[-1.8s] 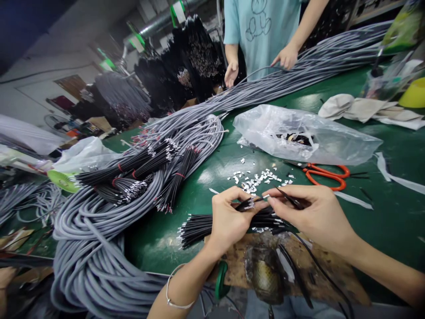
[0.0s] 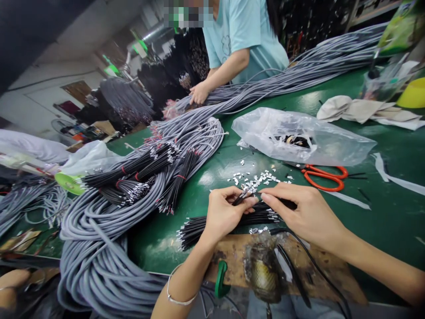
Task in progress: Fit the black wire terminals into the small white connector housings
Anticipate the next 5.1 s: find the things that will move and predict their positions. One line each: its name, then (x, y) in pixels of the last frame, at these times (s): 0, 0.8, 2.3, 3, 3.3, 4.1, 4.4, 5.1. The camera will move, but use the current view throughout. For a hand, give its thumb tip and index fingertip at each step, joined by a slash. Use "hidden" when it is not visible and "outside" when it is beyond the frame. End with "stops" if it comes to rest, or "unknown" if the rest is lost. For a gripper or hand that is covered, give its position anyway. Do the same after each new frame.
left hand: (259, 198)/(250, 202) (266, 204)/(259, 202) (254, 194)/(253, 193) (260, 199)/(262, 200) (262, 200)/(259, 198) (261, 200)/(257, 197) (261, 201)/(257, 199) (260, 197)/(260, 197)

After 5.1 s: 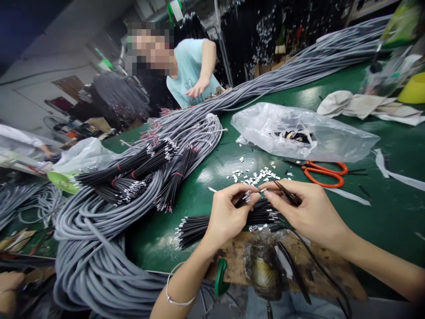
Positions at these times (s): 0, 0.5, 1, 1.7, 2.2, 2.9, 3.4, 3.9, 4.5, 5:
dark pointed hand tool: (288, 193) (288, 195) (287, 195) (289, 192) (279, 191) (281, 199) (284, 195) (288, 197) (290, 192) (278, 189)
left hand: (260, 195)/(260, 195) (259, 195)/(261, 199) (259, 193)/(259, 206) (256, 193)/(258, 193) (258, 190)/(249, 202) (262, 197)/(244, 206) (264, 200)/(260, 213) (271, 207)/(257, 202) (263, 195)/(264, 209) (253, 189)/(250, 197)
right hand: (268, 192)/(260, 191) (267, 193)/(260, 193) (268, 193)/(260, 194) (275, 188)/(264, 182) (266, 190)/(261, 175) (266, 196)/(256, 191) (264, 194)/(260, 192) (269, 195)/(262, 197) (272, 188)/(265, 193) (267, 193)/(261, 178)

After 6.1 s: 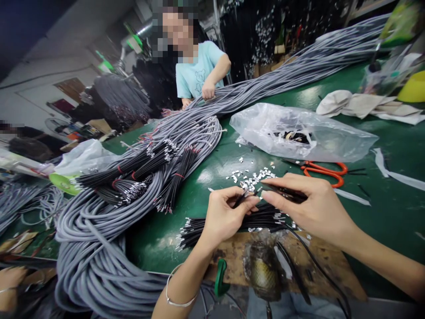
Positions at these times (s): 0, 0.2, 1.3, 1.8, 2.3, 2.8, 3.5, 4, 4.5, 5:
dark pointed hand tool: (286, 192) (287, 196) (282, 196) (283, 199) (287, 194) (291, 194) (282, 194) (283, 197) (288, 196) (301, 190)
left hand: (259, 197)/(256, 206) (263, 202)/(254, 207) (256, 195)/(245, 204) (259, 200)/(245, 208) (260, 200)/(254, 210) (265, 205)/(262, 204) (255, 192)/(247, 200) (257, 195)/(252, 205) (263, 201)/(258, 200) (256, 195)/(258, 202)
right hand: (266, 193)/(260, 187) (267, 195)/(261, 198) (267, 192)/(258, 179) (266, 195)/(255, 190) (266, 195)/(262, 191) (272, 197)/(262, 198) (266, 191)/(258, 180) (267, 193)/(257, 191) (269, 193)/(261, 191) (273, 185)/(274, 193)

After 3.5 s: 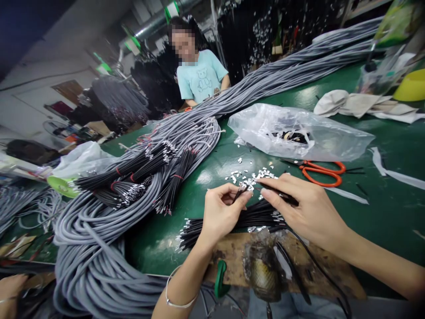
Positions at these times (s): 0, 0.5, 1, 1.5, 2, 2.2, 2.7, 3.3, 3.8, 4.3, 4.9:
dark pointed hand tool: (280, 194) (282, 197) (287, 196) (299, 190) (278, 199) (278, 199) (284, 195) (283, 202) stops
left hand: (254, 192)/(246, 201) (256, 195)/(251, 205) (262, 201)/(257, 200) (254, 195)/(257, 202) (256, 196)/(252, 204) (256, 196)/(252, 205) (259, 199)/(254, 203) (264, 209)/(254, 204) (264, 204)/(250, 207) (264, 203)/(251, 206) (262, 204)/(262, 209)
right hand: (265, 192)/(257, 180) (266, 193)/(256, 191) (267, 194)/(259, 191) (272, 185)/(272, 193) (263, 196)/(253, 190) (262, 195)/(253, 191) (264, 194)/(257, 192) (266, 202)/(257, 201) (267, 202)/(255, 198) (267, 201)/(260, 204) (268, 201)/(256, 200)

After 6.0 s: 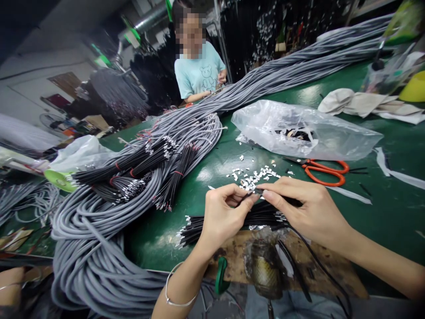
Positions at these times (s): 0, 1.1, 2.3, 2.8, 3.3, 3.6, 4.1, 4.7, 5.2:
dark pointed hand tool: (283, 198) (286, 200) (289, 201) (295, 199) (283, 200) (283, 200) (288, 203) (287, 201) (287, 198)
left hand: (259, 195)/(252, 204) (261, 198)/(247, 206) (267, 205)/(257, 203) (250, 188)/(250, 188) (258, 195)/(252, 195) (258, 197)/(254, 198) (264, 205)/(262, 203) (263, 203)/(263, 204) (265, 199)/(267, 211)
right hand: (266, 193)/(256, 189) (267, 196)/(259, 195) (271, 199)/(262, 199) (271, 192)/(272, 200) (266, 196)/(255, 187) (266, 196)/(254, 191) (269, 201)/(258, 196) (273, 199)/(260, 195) (271, 197)/(262, 195)

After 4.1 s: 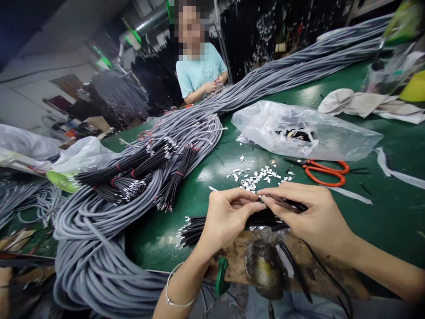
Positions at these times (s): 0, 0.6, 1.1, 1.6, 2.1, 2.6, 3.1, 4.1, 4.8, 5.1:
bundle of short black wires with white connectors: (230, 222) (230, 222) (232, 222) (235, 217) (230, 208) (229, 208) (229, 209) (228, 212) (229, 210) (232, 210)
dark pointed hand tool: (288, 203) (287, 201) (287, 198) (290, 177) (287, 177) (285, 179) (285, 182) stops
left hand: (264, 205)/(262, 203) (263, 203)/(263, 204) (265, 200)/(267, 211) (262, 205)/(261, 198) (247, 196)/(246, 183) (265, 207)/(262, 195) (265, 204)/(261, 199) (262, 207)/(265, 204) (254, 203)/(262, 201) (262, 203)/(265, 203)
right hand: (269, 201)/(258, 196) (273, 200)/(260, 195) (271, 197)/(262, 195) (282, 176)/(271, 173) (284, 176)/(273, 171) (284, 179)/(273, 175) (283, 181)/(273, 177) (282, 181)/(273, 177) (286, 183)/(274, 179) (287, 183)/(275, 181)

